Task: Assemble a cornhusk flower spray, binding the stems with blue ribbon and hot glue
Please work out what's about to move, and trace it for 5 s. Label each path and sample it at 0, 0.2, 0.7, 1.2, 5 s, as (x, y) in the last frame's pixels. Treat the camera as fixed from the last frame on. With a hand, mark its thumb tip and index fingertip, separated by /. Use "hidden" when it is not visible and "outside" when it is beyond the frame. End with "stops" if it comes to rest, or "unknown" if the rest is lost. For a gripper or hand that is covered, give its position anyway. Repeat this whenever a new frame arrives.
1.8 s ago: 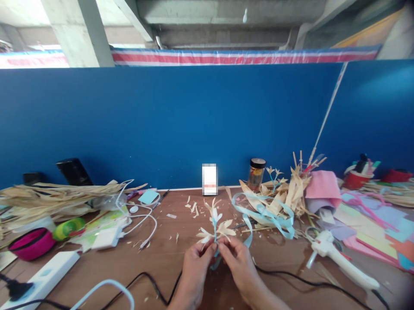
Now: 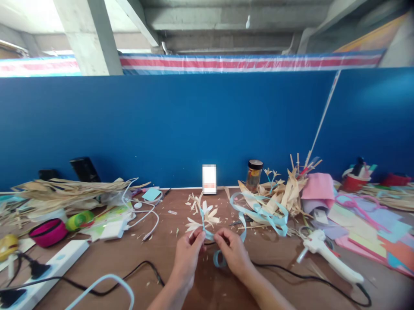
cornhusk flower spray: (203, 222) (199, 231) (187, 246) (184, 251) hidden
light blue ribbon: (217, 257) (218, 258) (217, 272) (216, 274) hidden
left hand: (207, 232)/(205, 237) (203, 246)/(201, 249) (193, 266)/(190, 262) (189, 272)/(186, 266) unknown
right hand: (216, 235)/(216, 243) (217, 236)/(215, 246) (232, 226)/(224, 229) (221, 236)/(217, 242) (221, 235)/(217, 244)

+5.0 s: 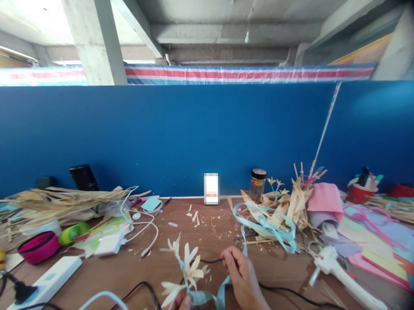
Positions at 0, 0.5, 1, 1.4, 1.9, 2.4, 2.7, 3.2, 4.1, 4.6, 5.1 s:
cornhusk flower spray: hidden hidden (192, 247) (206, 201) (208, 218) (220, 226) (221, 227) stops
light blue ribbon: hidden hidden (219, 287) (219, 249) (217, 261) (223, 264) (223, 265) (227, 265) (226, 272) (225, 276) (226, 277)
right hand: (226, 253)/(222, 263) (225, 252)/(222, 263) (225, 251)/(222, 263) (225, 249)/(223, 263) (228, 247)/(224, 258) (229, 249)/(227, 253) (230, 249)/(228, 252) (230, 245)/(225, 242) (229, 246)/(229, 250) stops

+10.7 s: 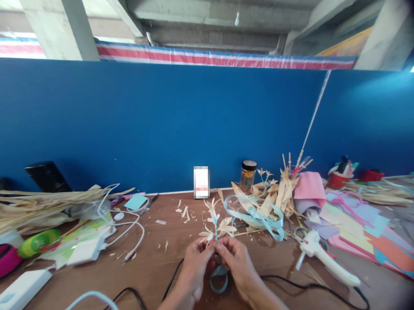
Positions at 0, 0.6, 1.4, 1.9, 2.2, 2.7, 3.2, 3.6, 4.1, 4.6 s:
left hand: (219, 242)/(218, 242) (218, 242)/(217, 245) (218, 245)/(218, 245) (219, 244)/(217, 243) (220, 244)/(217, 245) (221, 243)/(223, 241) (220, 243)/(223, 244) (211, 235)/(214, 235) (212, 236)/(214, 234) (221, 242)/(225, 241)

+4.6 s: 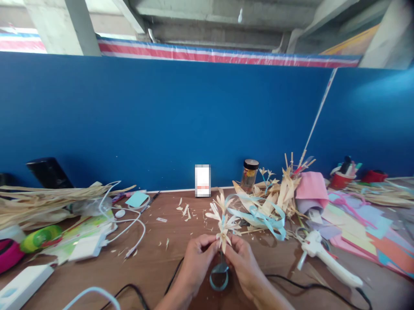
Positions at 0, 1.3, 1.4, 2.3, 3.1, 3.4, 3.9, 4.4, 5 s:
cornhusk flower spray: (223, 224) (210, 224) (211, 224) (217, 231) (216, 230) (218, 231) (220, 231) (212, 229) (215, 230)
light blue ribbon: (220, 270) (222, 269) (222, 271) (224, 281) (224, 284) (225, 284) (224, 284) (220, 275) (221, 274)
left hand: (223, 241)/(226, 240) (214, 239)/(214, 244) (215, 241)/(216, 245) (219, 248)/(221, 254) (219, 248)/(222, 256) (222, 249)/(224, 258) (223, 250)/(223, 261) (216, 246)/(213, 252) (219, 250)/(218, 255)
right hand: (221, 241)/(223, 249) (222, 246)/(222, 236) (222, 245)/(220, 237) (225, 239)/(225, 250) (225, 238)/(222, 244) (223, 239)/(223, 249) (227, 236)/(225, 248) (224, 242)/(222, 241) (225, 247)/(219, 239)

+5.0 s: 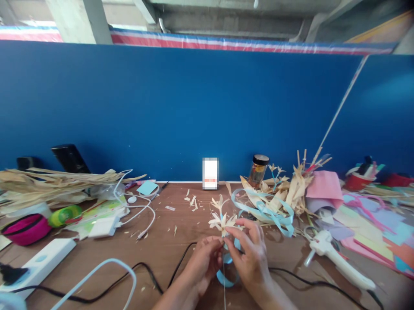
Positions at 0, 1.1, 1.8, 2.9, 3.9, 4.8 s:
right hand: (232, 237)/(227, 229) (236, 236)/(224, 235) (235, 235)/(228, 233) (238, 229)/(238, 221) (241, 230)/(241, 217) (230, 233)/(228, 233)

